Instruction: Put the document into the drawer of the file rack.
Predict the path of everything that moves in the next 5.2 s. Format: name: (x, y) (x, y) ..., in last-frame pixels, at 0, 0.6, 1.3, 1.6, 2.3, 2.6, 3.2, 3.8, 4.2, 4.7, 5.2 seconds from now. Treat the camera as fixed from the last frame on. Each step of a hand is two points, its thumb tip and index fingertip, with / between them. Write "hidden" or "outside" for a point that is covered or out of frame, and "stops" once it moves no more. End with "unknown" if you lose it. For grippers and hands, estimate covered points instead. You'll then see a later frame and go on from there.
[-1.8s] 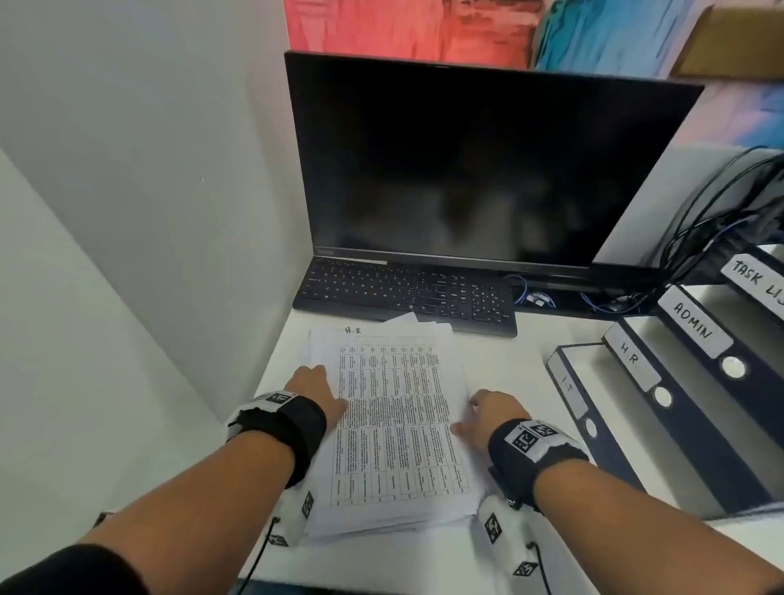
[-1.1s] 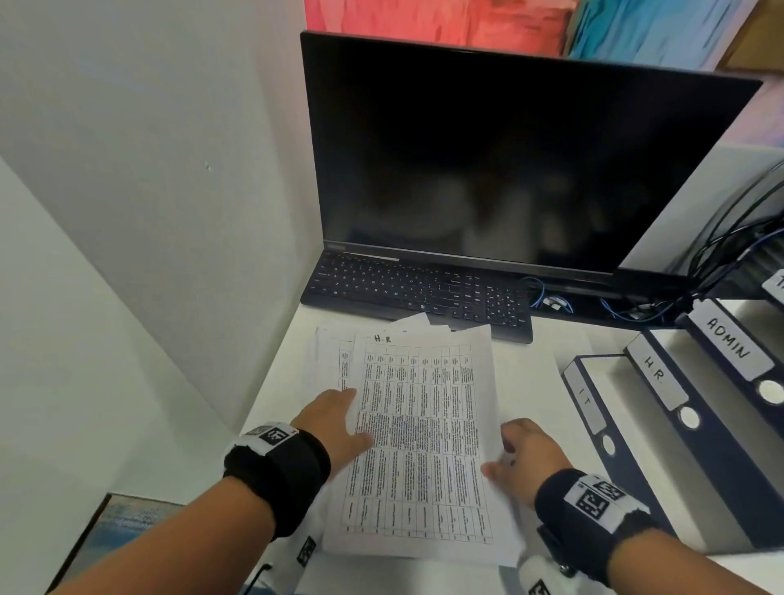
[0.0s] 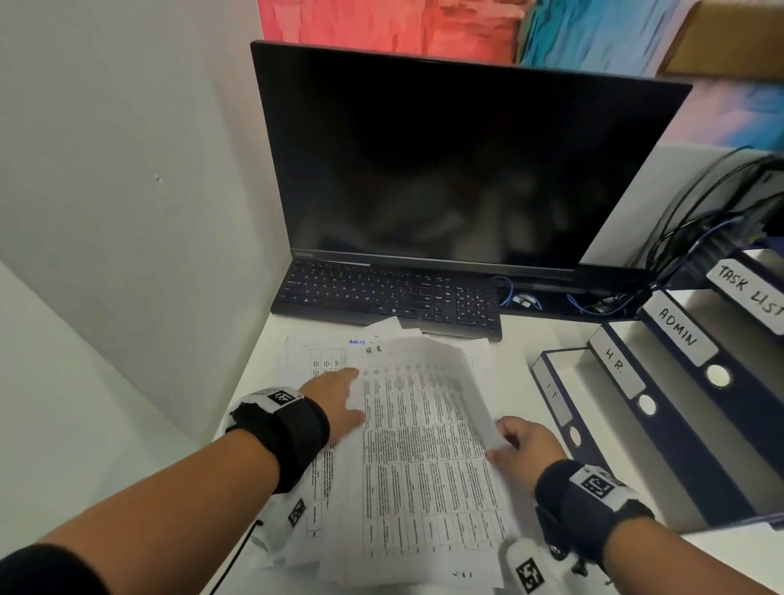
printed sheets headed H.R.: (423, 456) (420, 413) (471, 411) (486, 417) (563, 372) (566, 372) (606, 390) (680, 412) (679, 407) (705, 430) (708, 427)
left hand: (366, 411)/(355, 365) (368, 330)/(368, 332) (387, 372)/(400, 347) (389, 388)/(417, 347) (480, 377)/(479, 339) (481, 379)/(488, 345) (526, 396)/(538, 351) (668, 423)/(668, 398) (680, 427)/(657, 411) (702, 424)/(694, 428) (684, 441)/(694, 406)
right hand: (491, 453)/(486, 447) (503, 430)/(522, 401) (598, 434)/(622, 391) (638, 424)/(635, 384) outside outside outside outside outside stops

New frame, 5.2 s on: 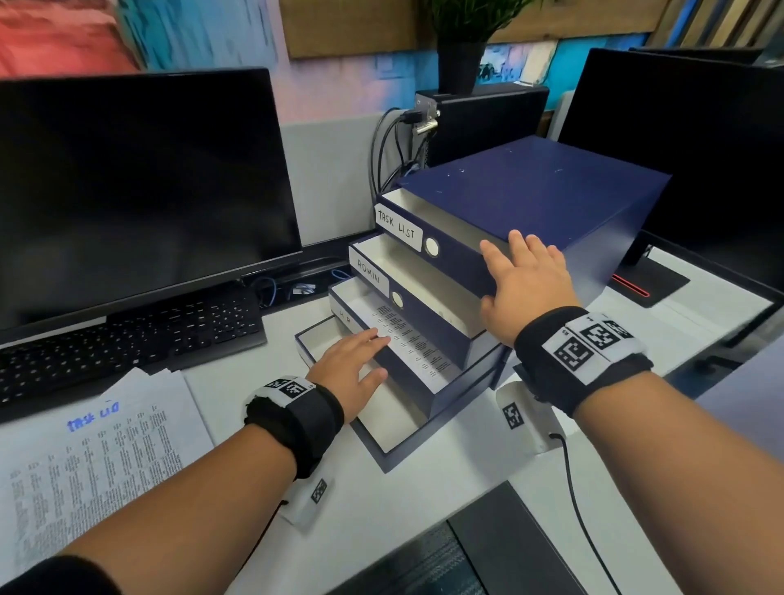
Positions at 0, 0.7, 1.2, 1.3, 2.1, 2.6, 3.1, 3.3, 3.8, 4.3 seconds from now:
printed sheets headed Task List in blue: (96, 472) (96, 472) (166, 506) (169, 504) (249, 470) (209, 468) (203, 532) (206, 540) (223, 540) (219, 552)
left hand: (384, 364)/(389, 331) (66, 536)/(23, 540) (74, 563)/(32, 535) (72, 552)/(26, 526) (72, 572)/(11, 553) (11, 484)/outside (9, 506)/outside (32, 498)/(3, 521) (17, 496)/(2, 484) (21, 483)/outside
right hand: (484, 290)/(484, 233) (205, 469)/(210, 451) (194, 494)/(216, 479) (195, 492)/(208, 481) (280, 457)/(293, 452) (241, 475)/(263, 461) (206, 461)/(217, 402) (156, 437)/(155, 378) (192, 413)/(179, 418) (187, 442)/(176, 455)

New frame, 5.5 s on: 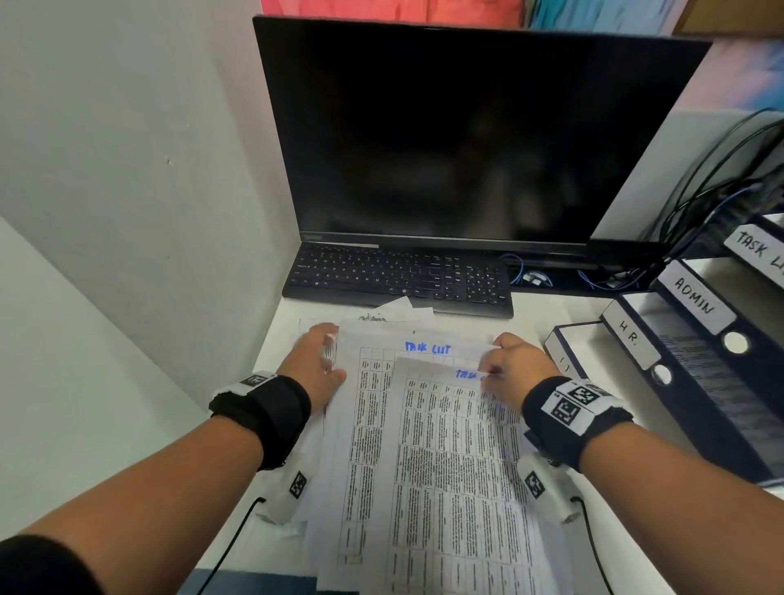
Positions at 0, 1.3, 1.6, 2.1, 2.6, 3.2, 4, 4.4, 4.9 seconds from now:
printed sheets headed Task List in blue: (441, 466) (447, 489) (456, 490) (466, 480) (464, 444) (462, 333) (524, 325) (731, 283) outside
left hand: (342, 370)/(338, 330) (385, 383)/(393, 372) (407, 391)/(401, 364) (442, 378)/(436, 310) (411, 320)/(422, 321) (343, 326)/(365, 315) (424, 297)/(436, 273) (596, 287)/(626, 259) (676, 290)/(692, 261)
right hand: (485, 373)/(478, 372) (463, 399)/(456, 390) (468, 393)/(474, 390) (488, 366)/(478, 360) (525, 357)/(554, 302) (567, 339)/(560, 341) (720, 324)/(730, 308) outside outside

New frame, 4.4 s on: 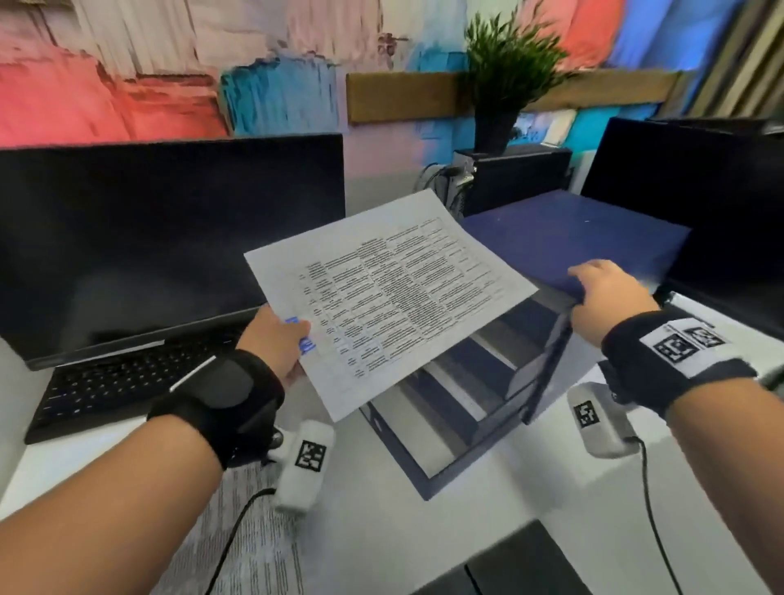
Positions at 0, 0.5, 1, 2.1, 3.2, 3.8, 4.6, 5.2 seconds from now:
printed sheets headed Task List in blue: (390, 298) (421, 299) (422, 285) (461, 289) (483, 282) (496, 268) stops
left hand: (309, 329)/(318, 302) (349, 316)/(359, 291) (351, 297)/(363, 271) (424, 283)/(433, 292) (486, 294)/(490, 292) (472, 317)/(510, 277) (351, 364)/(380, 326) (170, 544)/(126, 531)
right hand: (580, 304)/(569, 271) (604, 309)/(578, 274) (604, 311)/(578, 272) (605, 315)/(578, 272) (603, 316)/(579, 270) (602, 315)/(577, 270) (446, 356)/(422, 328) (290, 495)/(313, 467)

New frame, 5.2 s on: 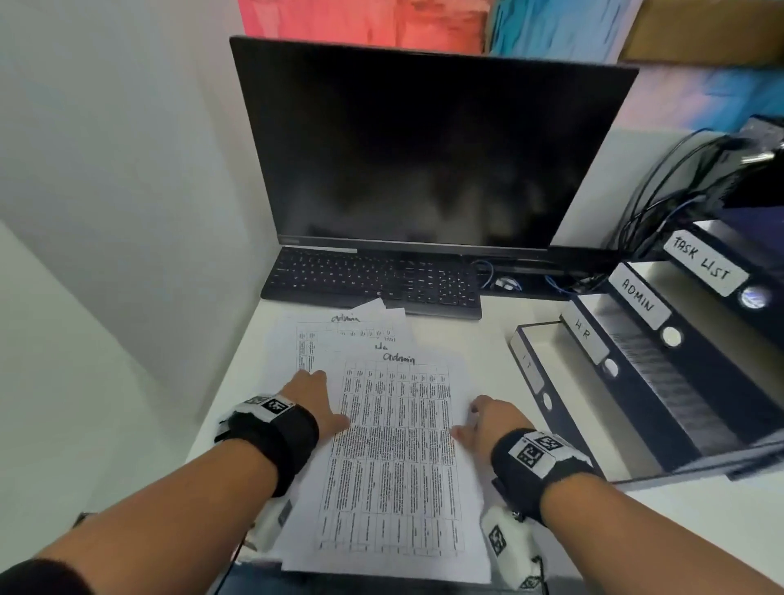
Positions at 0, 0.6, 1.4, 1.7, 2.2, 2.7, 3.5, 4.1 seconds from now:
printed sheets headed Admin: (394, 456) (398, 473) (420, 413) (438, 408) (453, 433) (515, 306) (588, 343) (568, 354)
left hand: (352, 419)/(321, 393) (331, 412)/(321, 387) (361, 352)/(352, 290) (372, 333)/(373, 330) (397, 356)/(396, 339) (408, 282)/(426, 282) (498, 335)/(519, 328) (474, 364)/(481, 343)
right hand: (451, 427)/(472, 412) (462, 433)/(466, 432) (492, 409)/(489, 410) (505, 400)/(508, 408) (511, 383)/(514, 384) (781, 325)/(781, 301) outside outside

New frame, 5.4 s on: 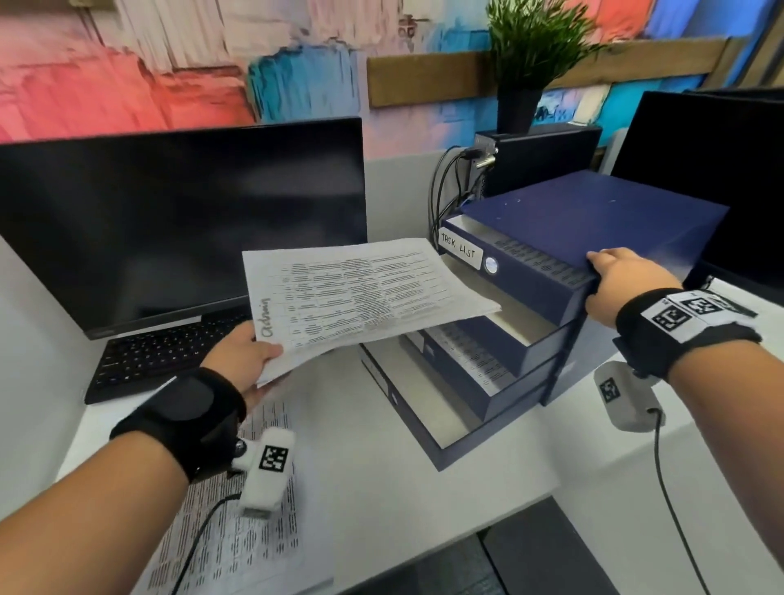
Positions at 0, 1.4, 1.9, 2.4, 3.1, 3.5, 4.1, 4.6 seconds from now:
printed sheets headed Admin: (361, 298) (462, 289) (486, 298) (502, 302) (468, 300) stops
printed sheet headed HR: (233, 528) (233, 528) (233, 528) (233, 528) (233, 528) (233, 528) (248, 499) (246, 486)
left hand: (278, 350)/(285, 321) (433, 310)/(434, 298) (461, 302)/(455, 298) (452, 332)/(485, 299) (377, 355)/(397, 321) (191, 473)/(181, 449) (162, 484)/(146, 492) (158, 486)/(130, 489)
right hand: (596, 294)/(591, 247) (596, 299)/(591, 251) (596, 297)/(591, 246) (595, 299)/(591, 248) (482, 296)/(481, 269) (319, 436)/(317, 419) (305, 445)/(318, 437) (306, 401)/(319, 396)

